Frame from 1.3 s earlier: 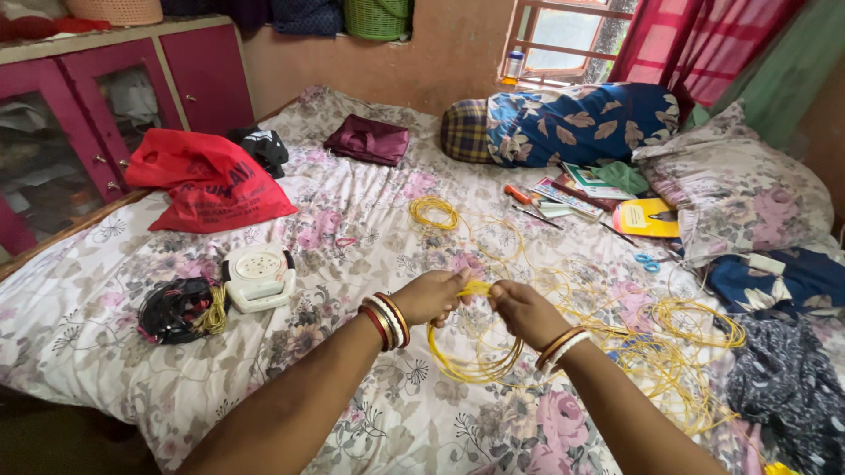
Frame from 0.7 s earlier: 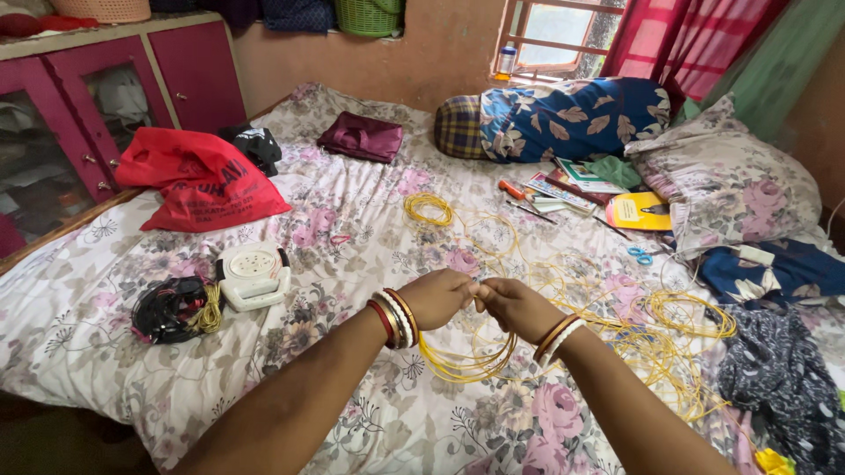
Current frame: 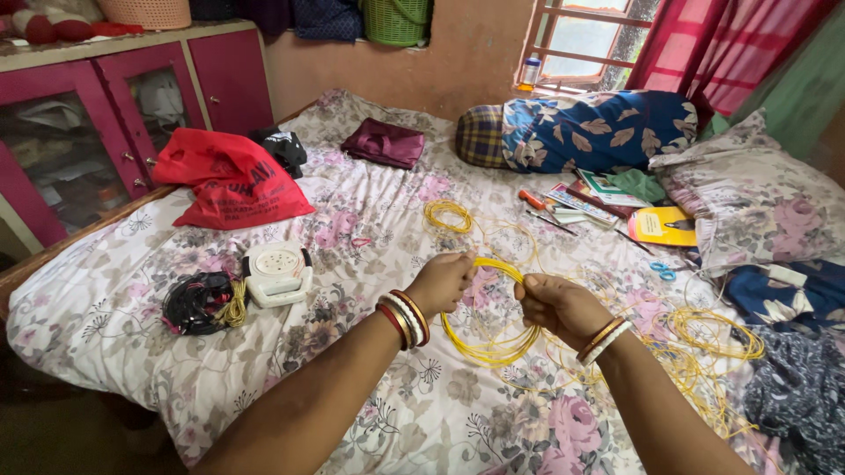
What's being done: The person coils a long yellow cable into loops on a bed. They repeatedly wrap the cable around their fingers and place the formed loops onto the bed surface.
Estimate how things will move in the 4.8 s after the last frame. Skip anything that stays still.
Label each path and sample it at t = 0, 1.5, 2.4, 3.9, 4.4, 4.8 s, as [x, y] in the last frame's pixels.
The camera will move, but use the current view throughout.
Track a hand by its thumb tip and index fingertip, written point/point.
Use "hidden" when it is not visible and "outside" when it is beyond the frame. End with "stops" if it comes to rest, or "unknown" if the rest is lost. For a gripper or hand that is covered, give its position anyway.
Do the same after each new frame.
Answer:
yellow cable coil: [491, 313] [488, 333] [491, 333] [489, 334] [482, 338] [479, 320]
left hand: [472, 255]/[467, 278] [489, 277]/[475, 303] [476, 283]/[467, 305] [480, 284]/[475, 311] [496, 287]/[485, 308] [481, 262]/[472, 289]
right hand: [528, 278]/[522, 298] [516, 293]/[520, 319] [519, 295]/[526, 321] [523, 295]/[523, 311] [504, 290]/[505, 312] [523, 291]/[518, 313]

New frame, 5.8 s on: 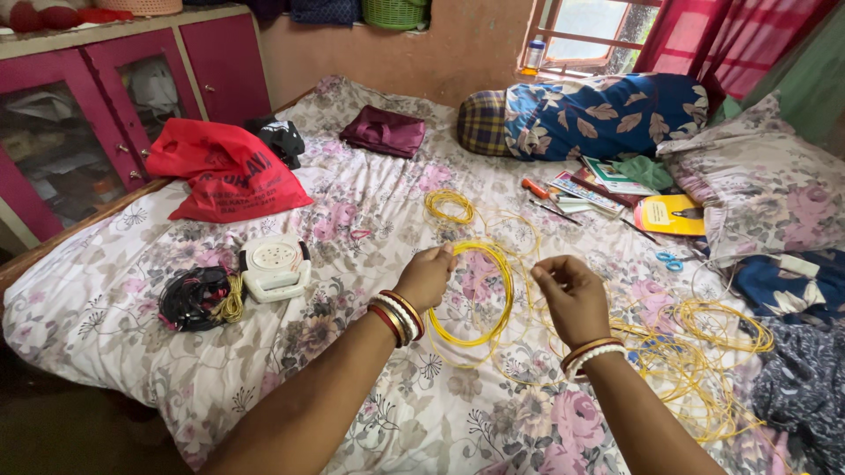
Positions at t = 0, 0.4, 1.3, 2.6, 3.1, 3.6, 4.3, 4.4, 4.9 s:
yellow cable coil: [470, 294] [472, 279] [480, 300] [485, 313] [488, 309] [486, 319] [487, 308] [485, 297] [486, 288]
left hand: [450, 244]/[452, 269] [444, 233]/[449, 258] [466, 245]/[462, 270] [479, 264]/[469, 289] [479, 258]/[469, 289] [498, 269]/[480, 296] [478, 258]/[478, 272] [467, 245]/[470, 260] [454, 233]/[445, 258]
right hand: [533, 272]/[537, 276] [497, 317]/[516, 317] [525, 283]/[527, 282] [530, 274]/[524, 297] [525, 268]/[530, 293] [502, 279]/[507, 304] [515, 265]/[517, 292] [523, 264]/[525, 293] [530, 255]/[531, 279]

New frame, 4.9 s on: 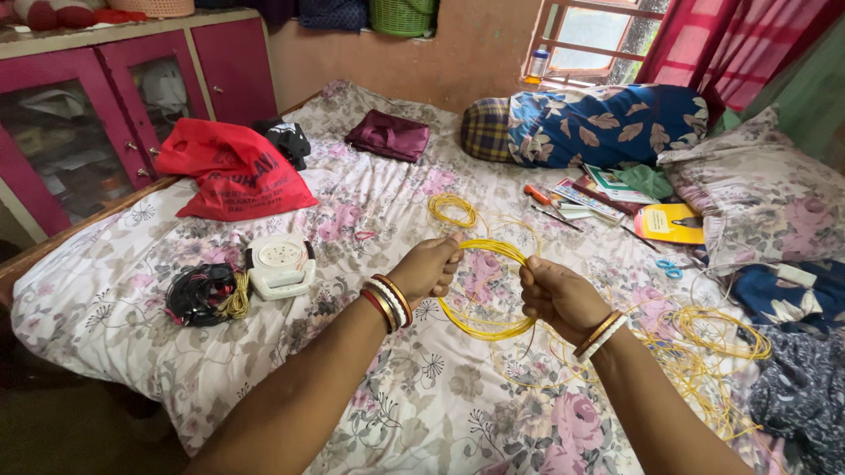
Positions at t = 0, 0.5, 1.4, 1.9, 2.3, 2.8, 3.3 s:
yellow cable coil: [488, 290] [483, 281] [493, 287] [490, 319] [490, 310] [487, 282] [489, 287]
left hand: [458, 236]/[449, 260] [442, 229]/[439, 254] [460, 245]/[458, 273] [501, 275]/[490, 290] [490, 257]/[481, 274] [464, 230]/[462, 256] [472, 240]/[465, 265]

